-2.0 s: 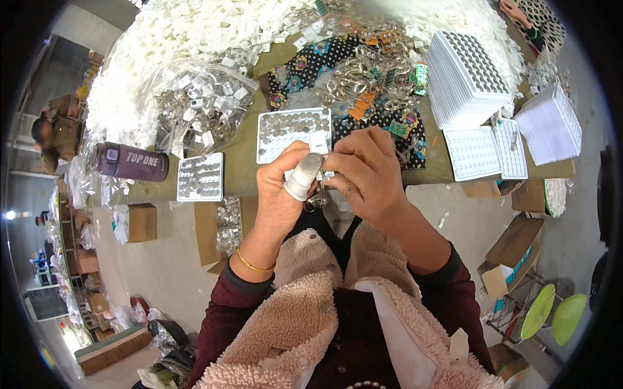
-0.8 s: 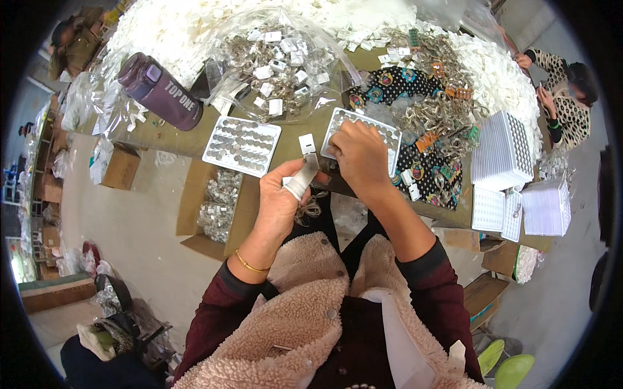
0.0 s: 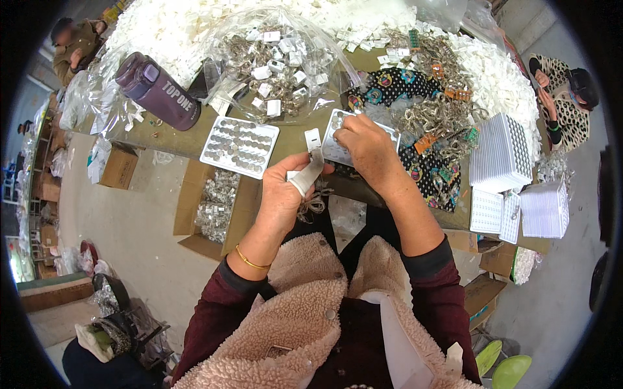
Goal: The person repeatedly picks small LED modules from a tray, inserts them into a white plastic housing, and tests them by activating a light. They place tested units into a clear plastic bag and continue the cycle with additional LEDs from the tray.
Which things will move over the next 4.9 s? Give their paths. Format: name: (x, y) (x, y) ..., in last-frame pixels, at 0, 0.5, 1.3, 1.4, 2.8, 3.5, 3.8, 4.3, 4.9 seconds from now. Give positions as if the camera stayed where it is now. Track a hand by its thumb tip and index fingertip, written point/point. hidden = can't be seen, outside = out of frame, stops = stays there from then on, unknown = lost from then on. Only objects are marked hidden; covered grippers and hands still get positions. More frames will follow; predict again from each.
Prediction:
white plastic housing with LED string: (314, 148) (332, 155) (329, 156) (331, 156) (344, 160) (367, 179) (370, 190) (376, 196) (365, 181)
left hand: (315, 163)/(323, 160) (335, 166)/(339, 160) (326, 168)/(329, 168) (328, 168)/(330, 168) (343, 178)/(343, 163) (353, 181)/(360, 191) (356, 192)/(364, 187) (369, 190)/(374, 191) (354, 177)/(361, 177)
right hand: (347, 144)/(347, 143) (340, 157)/(342, 149) (360, 136)/(361, 133) (358, 135)/(359, 134) (356, 170)/(355, 161) (373, 171)/(370, 160) (376, 183)/(375, 176) (372, 201)/(386, 184) (427, 156)/(431, 160)

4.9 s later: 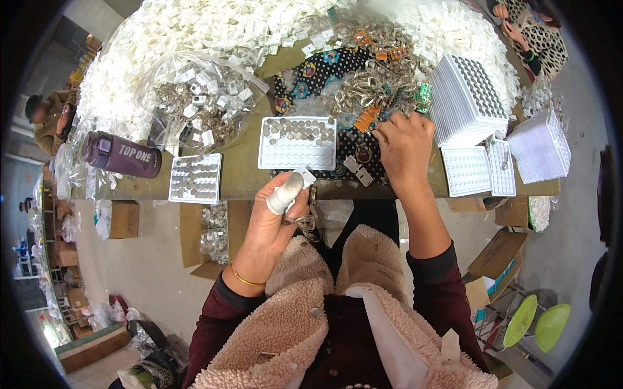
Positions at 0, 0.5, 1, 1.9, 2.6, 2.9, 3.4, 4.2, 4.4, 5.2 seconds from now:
white plastic housing with LED string: (305, 180) (307, 182) (312, 182) (324, 180) (320, 180) (236, 126) hidden hidden hidden hidden
white hinged plastic housing: (358, 171) (358, 171) (358, 171) (358, 171) (358, 171) (358, 171) (358, 171) (344, 176) (339, 178) (332, 162)
green circuit board with LED wires: (390, 146) (390, 146) (390, 146) (390, 146) (390, 146) (390, 146) (390, 146) (390, 146) (386, 146) (353, 181)
left hand: (290, 180)/(302, 177) (295, 185)/(307, 183) (300, 180)/(311, 178) (308, 180)/(326, 179) (311, 178)/(320, 177) (229, 134)/(228, 120) (195, 77)/(189, 64) (337, 201)/(346, 202) (333, 182)/(346, 178) (330, 180)/(334, 161)
right hand: (377, 131)/(382, 134) (377, 132)/(383, 133) (354, 136)/(356, 137) (336, 175)/(339, 172) (336, 178)/(336, 172) (346, 167)/(348, 164) (378, 166)/(379, 158) (350, 202)/(352, 191) (388, 147)/(395, 142) (351, 184)/(351, 166)

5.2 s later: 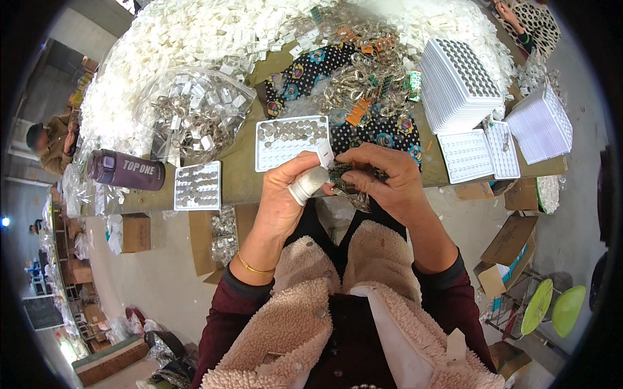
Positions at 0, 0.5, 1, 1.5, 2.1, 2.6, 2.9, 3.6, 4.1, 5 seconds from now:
white hinged plastic housing: (326, 159) (329, 164) (327, 173) (323, 156) (303, 144) (309, 156) (312, 166) (317, 160) (301, 164) (308, 169)
green circuit board with LED wires: (342, 174) (342, 181) (336, 182) (339, 173) (314, 153) (322, 166) (326, 176) hidden hidden hidden
left hand: (324, 177)/(327, 157) (328, 182)/(327, 165) (323, 189)/(327, 172) (324, 171)/(324, 160) (304, 156)/(312, 146) (316, 172)/(319, 155) (316, 178)/(317, 162) (321, 177)/(324, 147) (312, 163)/(322, 152) (320, 176)/(322, 157)
right hand: (345, 179)/(343, 161) (348, 188)/(345, 173) (340, 189)/(334, 176) (347, 173)/(346, 157) (394, 127)/(402, 114) (333, 183)/(330, 165) (337, 192)/(332, 175) (342, 184)/(337, 166) (332, 178)/(339, 175) (336, 176)/(338, 171)

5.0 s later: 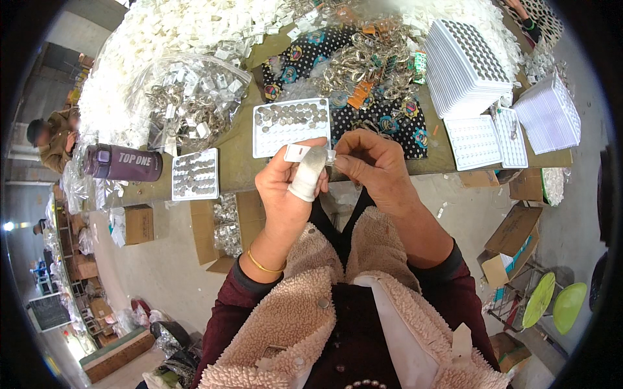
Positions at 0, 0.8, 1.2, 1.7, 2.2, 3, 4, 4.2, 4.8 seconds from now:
white hinged plastic housing: (308, 155) (313, 156) (300, 164) (275, 147) (270, 138) (287, 133) (290, 142) stops
left hand: (320, 161)/(322, 141) (303, 161)/(317, 154) (308, 187)/(305, 159) (279, 161)/(288, 150) (276, 155)/(285, 146) (291, 155)/(294, 142) (289, 152)/(296, 151) (291, 151)/(299, 150) (294, 153)/(303, 142)
right hand: (337, 161)/(339, 156) (325, 180)/(318, 164) (314, 181)/(313, 176) (317, 124)/(316, 118) (312, 118)/(310, 120) (319, 123)/(317, 118) (334, 114)/(332, 109) (328, 122)/(332, 117) (318, 125)/(325, 121)

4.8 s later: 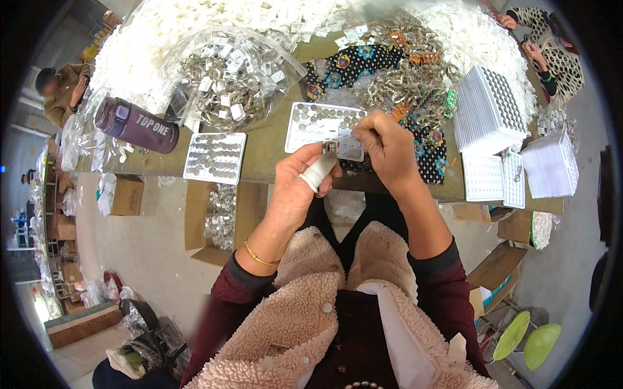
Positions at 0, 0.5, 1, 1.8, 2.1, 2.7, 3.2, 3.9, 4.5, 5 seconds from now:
white hinged plastic housing: (330, 142) (334, 147) (330, 152) (355, 169) (344, 162) (346, 161) (338, 160) (346, 164) (366, 153) (366, 152)
left hand: (329, 156)/(337, 147) (331, 157)/(340, 147) (338, 163)/(337, 152) (340, 176)/(351, 167) (332, 164)/(345, 157) (325, 159)/(339, 158) (327, 162)/(335, 159) (336, 167)/(341, 159) (359, 154)/(367, 147) (357, 154)/(366, 146)
right hand: (354, 134)/(361, 132) (344, 146)/(347, 141) (345, 158)/(342, 152) (360, 159)/(356, 151) (346, 179)/(350, 155) (359, 167)/(367, 150) (386, 141)/(390, 141) (394, 133)/(394, 137) (383, 137)/(386, 135) (381, 137)/(381, 134)

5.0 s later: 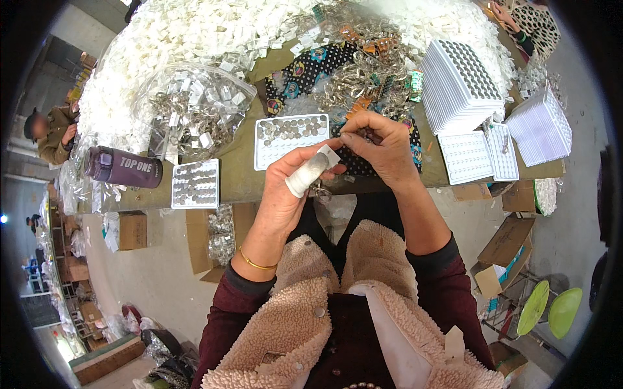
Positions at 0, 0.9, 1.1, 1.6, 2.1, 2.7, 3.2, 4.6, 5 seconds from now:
white hinged plastic housing: (328, 157) (329, 165) (328, 162) (329, 163) (324, 163) (320, 171) (320, 175) hidden hidden
left hand: (318, 160)/(329, 150) (316, 163)/(328, 168) (311, 160)/(328, 163) (325, 173)/(327, 155) (315, 171)/(327, 159) (311, 168)/(326, 170) (315, 173)/(321, 175) (265, 53)/(255, 37) (278, 59)/(279, 48)
right hand: (344, 138)/(343, 135) (343, 157)/(345, 154) (342, 156)/(344, 153) (341, 143)/(349, 136) (337, 159)/(339, 151) (332, 170)/(334, 166) (325, 182)/(327, 170) (356, 156)/(367, 141) (359, 156)/(370, 146)

